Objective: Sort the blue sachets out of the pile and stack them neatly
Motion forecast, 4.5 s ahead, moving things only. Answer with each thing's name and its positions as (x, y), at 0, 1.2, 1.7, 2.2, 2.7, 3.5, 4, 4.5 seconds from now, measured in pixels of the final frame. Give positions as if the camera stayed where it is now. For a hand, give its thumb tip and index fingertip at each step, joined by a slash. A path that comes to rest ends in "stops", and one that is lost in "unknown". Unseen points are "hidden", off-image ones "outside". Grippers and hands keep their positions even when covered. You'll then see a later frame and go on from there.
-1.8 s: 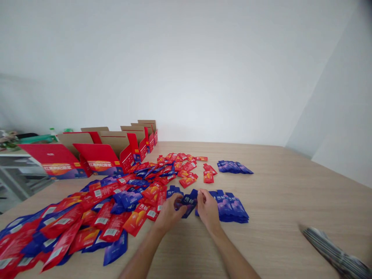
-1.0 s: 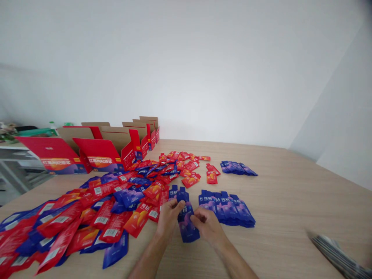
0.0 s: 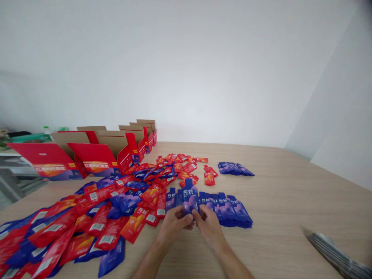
blue sachet: (189, 203) (197, 222) (198, 226) (194, 211) (210, 205) (218, 206) stops
left hand: (193, 214)/(192, 214) (199, 225)/(191, 226) (201, 230)/(197, 229) (197, 213)/(194, 211) (213, 211)/(207, 201) (218, 219)/(212, 204) (219, 219)/(216, 208) (209, 217)/(207, 204)
right hand: (193, 210)/(200, 220) (200, 203)/(202, 212) (202, 202)/(209, 214) (203, 212)/(203, 202) (219, 219)/(219, 205) (227, 218)/(226, 208) stops

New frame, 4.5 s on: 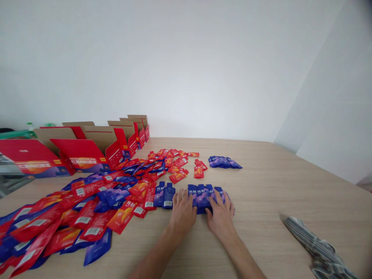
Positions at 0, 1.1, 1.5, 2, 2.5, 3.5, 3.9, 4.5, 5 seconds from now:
blue sachet: (169, 196) (168, 197) (179, 194) (179, 200) (179, 211) (181, 193) (192, 193) (194, 196) (192, 197)
left hand: (194, 207)/(193, 195) (157, 200)/(163, 198) (173, 201)/(175, 202) (173, 200)/(175, 203) (177, 204)/(178, 206) (183, 203)/(181, 192) (191, 200)/(189, 192) (192, 203)/(189, 196) (194, 208)/(197, 196)
right hand: (211, 209)/(208, 198) (182, 204)/(178, 197) (185, 196)/(184, 196) (184, 197)/(184, 203) (182, 199)/(188, 209) (187, 204)/(188, 194) (199, 205)/(198, 195) (201, 206)/(197, 204) (206, 213)/(198, 199)

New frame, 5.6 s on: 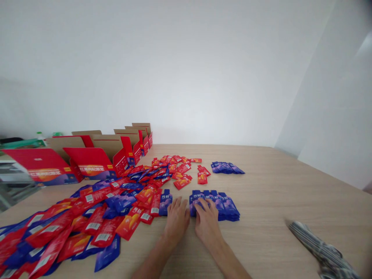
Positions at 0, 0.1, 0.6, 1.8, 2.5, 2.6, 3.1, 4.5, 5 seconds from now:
blue sachet: (165, 203) (165, 203) (171, 204) (177, 200) (192, 216) (192, 218) (196, 216) (222, 202) (227, 202)
left hand: (185, 209)/(187, 200) (179, 208)/(181, 200) (170, 214)/(172, 204) (173, 202)/(174, 208) (187, 211)/(187, 215) (189, 206)/(188, 212) (189, 204)/(189, 214) (221, 211)/(215, 199) (231, 216)/(219, 198)
right hand: (201, 213)/(194, 206) (197, 214)/(189, 207) (179, 217)/(174, 212) (186, 203)/(184, 201) (197, 205)/(199, 216) (197, 206)/(199, 217) (202, 204)/(202, 215) (227, 209)/(226, 200) (235, 202)/(232, 200)

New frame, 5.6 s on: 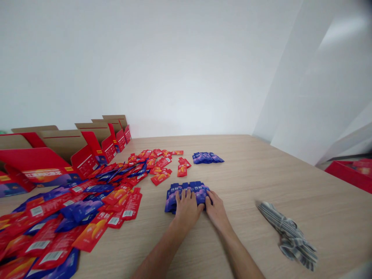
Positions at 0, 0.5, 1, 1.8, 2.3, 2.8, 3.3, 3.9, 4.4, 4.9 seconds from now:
blue sachet: hidden (88, 209) (88, 209) (93, 207) (90, 208) (97, 207) (136, 206) (140, 220) (145, 223) (150, 222)
blue sachet: hidden hidden hidden hidden hidden (89, 211) (134, 208) (137, 229) (136, 233) (140, 230)
blue sachet: hidden hidden hidden hidden hidden (76, 211) (122, 204) (130, 206) stops
red and orange sachet: (92, 231) (92, 231) (92, 231) (92, 231) (92, 231) (104, 231) (97, 236) (102, 233) stops
left hand: (202, 205)/(196, 193) (191, 207)/(185, 193) (130, 219)/(133, 202) (84, 217)/(89, 200) (78, 219)/(78, 209) (83, 223)/(80, 209) (132, 220)/(127, 204) (137, 200)/(140, 198) (144, 202)/(147, 206) (151, 213)/(147, 221)
right hand: (208, 196)/(204, 192) (199, 198)/(197, 189) (142, 211)/(136, 202) (99, 215)/(93, 210) (105, 216)/(101, 211) unknown

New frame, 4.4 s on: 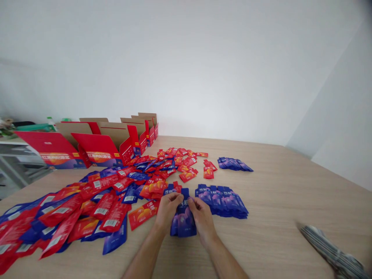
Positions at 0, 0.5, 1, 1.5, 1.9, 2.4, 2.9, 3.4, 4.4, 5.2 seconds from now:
blue sachet: (186, 215) (191, 215) (190, 201) (209, 195) (222, 196) (224, 199) (223, 200) hidden hidden hidden
blue sachet: (176, 222) (180, 220) (180, 220) (180, 220) (180, 220) (180, 220) (180, 220) (178, 204) (186, 198) (197, 193)
left hand: (184, 196)/(184, 200) (192, 207)/(186, 214) (192, 208)/(186, 195) (208, 201)/(207, 194) (222, 209)/(214, 193) (224, 210)/(218, 199) (216, 210)/(211, 197) (180, 216)/(182, 207) (184, 202)/(182, 200) (194, 191)/(188, 183)
right hand: (191, 199)/(189, 209) (196, 196)/(195, 203) (196, 198)/(196, 203) (213, 209)/(214, 196) (230, 206)/(230, 197) (233, 209)/(232, 199) (233, 209)/(232, 199) (205, 206)/(199, 199) (193, 200)/(191, 209) (216, 204)/(211, 200)

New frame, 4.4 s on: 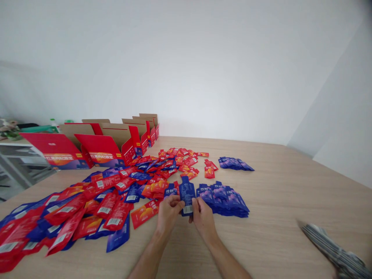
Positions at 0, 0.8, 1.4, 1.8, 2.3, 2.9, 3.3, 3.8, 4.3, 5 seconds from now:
blue sachet: (187, 197) (198, 192) (212, 194) (214, 196) (214, 198) hidden hidden hidden hidden hidden
stack of blue sachets: (223, 200) (223, 200) (223, 198) (223, 199) (220, 200) (222, 198) (231, 196) (241, 187) (247, 179) (250, 178)
left hand: (186, 201)/(183, 199) (195, 190)/(189, 183) (209, 204)/(209, 188) (212, 207)/(211, 192) (213, 215)/(211, 195) (211, 215)/(218, 196) (223, 212)/(228, 194) (237, 202)/(239, 186) (244, 191)/(245, 177) (246, 190)/(246, 174)
right hand: (194, 199)/(192, 208) (217, 203)/(212, 199) (226, 197)/(222, 195) (231, 198)/(226, 198) (229, 214)/(226, 200) (236, 217)/(227, 198) (245, 215)/(236, 196) (256, 204)/(248, 187) (259, 192)/(252, 178) (259, 190)/(253, 174)

